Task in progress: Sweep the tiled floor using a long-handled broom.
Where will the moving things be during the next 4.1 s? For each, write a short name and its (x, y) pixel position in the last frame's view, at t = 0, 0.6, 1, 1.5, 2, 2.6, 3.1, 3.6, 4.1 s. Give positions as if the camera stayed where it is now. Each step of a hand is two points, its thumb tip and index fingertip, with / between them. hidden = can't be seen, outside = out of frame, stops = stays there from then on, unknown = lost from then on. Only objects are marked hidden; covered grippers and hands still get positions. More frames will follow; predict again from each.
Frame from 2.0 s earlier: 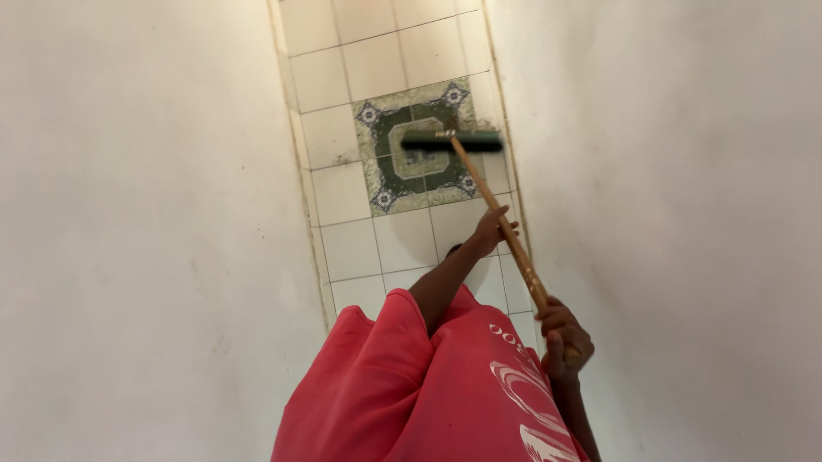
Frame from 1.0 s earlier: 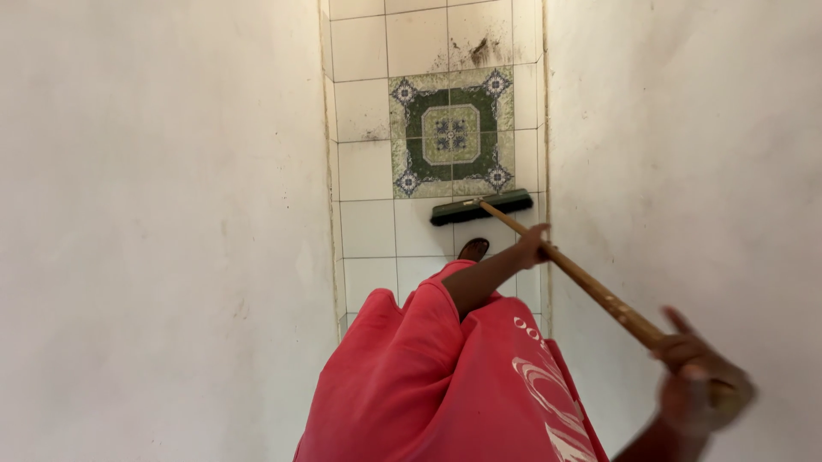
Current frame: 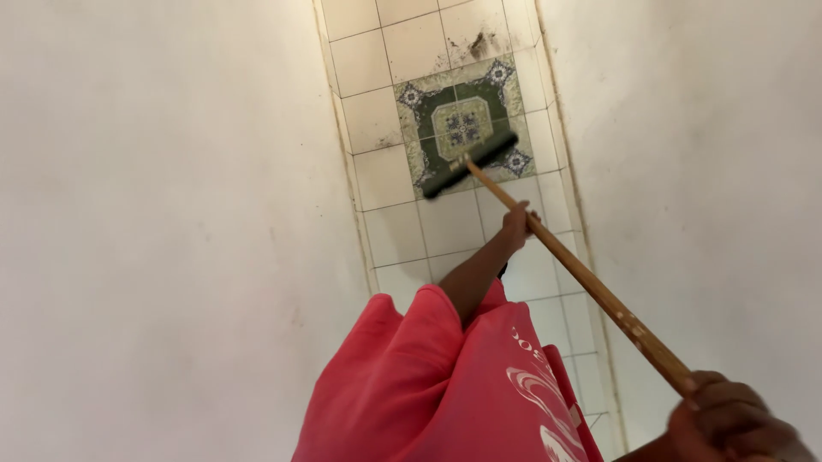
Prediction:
green push broom with wooden handle: (529, 221) (441, 246) (399, 191) (396, 184) (392, 219) (365, 131) (395, 192) (389, 175) (390, 144)
left hand: (528, 200)/(531, 208) (465, 231)/(465, 235) (442, 212)/(437, 219) (432, 188)/(433, 194) (422, 209)/(424, 219) (407, 170)/(409, 178) (426, 183)/(430, 193) (417, 174)/(420, 185) (427, 165)/(429, 175)
right hand: (740, 424)/(730, 428) (514, 381)/(506, 384) (401, 288)/(404, 298) (432, 359)/(433, 343) (386, 313)/(403, 325) (373, 231)/(376, 241) (412, 313)/(422, 342) (374, 281)/(383, 288) (385, 267)/(395, 274)

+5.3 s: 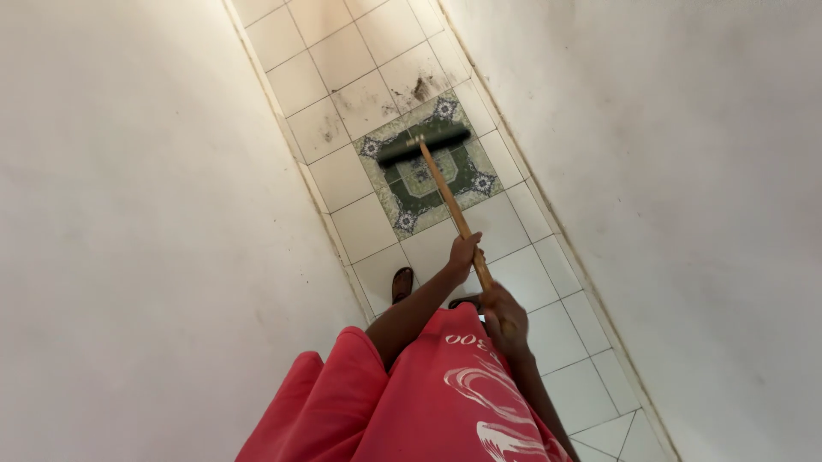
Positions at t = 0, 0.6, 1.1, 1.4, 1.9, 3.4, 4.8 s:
green push broom with wooden handle: (455, 210) (538, 260) (549, 244) (522, 181) (488, 75) (486, 44) (474, 103)
left hand: (481, 229)/(478, 236) (533, 238)/(532, 243) (539, 228)/(538, 236) (520, 187)/(520, 193) (525, 112)/(529, 122) (512, 72)/(521, 82) (470, 110)/(481, 118)
right hand: (486, 306)/(485, 311) (733, 445)/(696, 440) (675, 369)/(650, 377) (630, 286)/(617, 306) (574, 130)/(566, 141) (582, 81)/(573, 87) (608, 150)/(597, 165)

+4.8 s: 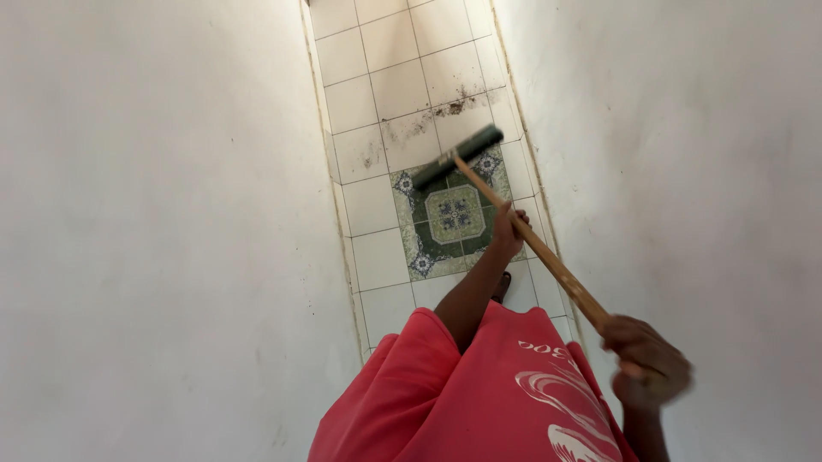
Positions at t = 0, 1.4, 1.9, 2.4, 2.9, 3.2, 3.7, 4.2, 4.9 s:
green push broom with wooden handle: (511, 217) (400, 249) (376, 190) (368, 197) (368, 239) (351, 227) (332, 203) (334, 163) (352, 225)
left hand: (509, 201)/(517, 211) (424, 240)/(423, 243) (412, 217)/(413, 221) (401, 201)/(403, 207) (398, 231)/(400, 241) (382, 216)/(386, 233) (368, 202)/(371, 216) (369, 189)/(378, 201) (394, 226)/(398, 236)
right hand: (627, 364)/(615, 354) (388, 335)/(399, 349) (380, 264)/(376, 276) (368, 284)/(366, 293) (327, 281)/(347, 298) (309, 277)/(329, 293) (282, 259)/(304, 269) (322, 247)/(332, 258) (287, 307)/(321, 309)

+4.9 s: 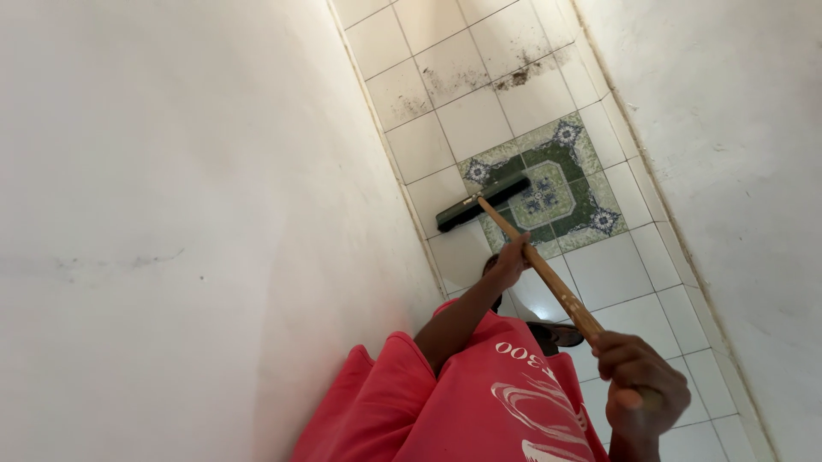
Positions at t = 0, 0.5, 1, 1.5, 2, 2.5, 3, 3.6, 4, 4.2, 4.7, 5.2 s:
green push broom with wooden handle: (525, 249) (524, 254) (522, 251) (527, 249) (555, 236) (596, 240) (580, 247) (502, 183) (447, 136) (444, 113) (496, 163) (499, 155)
left hand: (528, 233)/(531, 243) (520, 232)/(523, 241) (513, 226)/(517, 230) (514, 224)/(520, 231) (527, 216)/(535, 224) (563, 222)/(572, 226) (547, 225)/(558, 230) (512, 188)/(513, 197) (459, 152)/(464, 150) (462, 134)/(467, 137) (496, 163)/(505, 171) (484, 157)/(495, 165)
right hand: (631, 403)/(619, 382) (581, 373)/(592, 372) (565, 351)/(578, 361) (569, 350)/(588, 355) (631, 320)/(649, 315) (697, 345)/(709, 316) (687, 354)/(705, 342) (586, 280)/(606, 271) (482, 234)/(499, 230) (476, 205)/(493, 204) (560, 234)/(583, 237) (528, 186)/(554, 191)

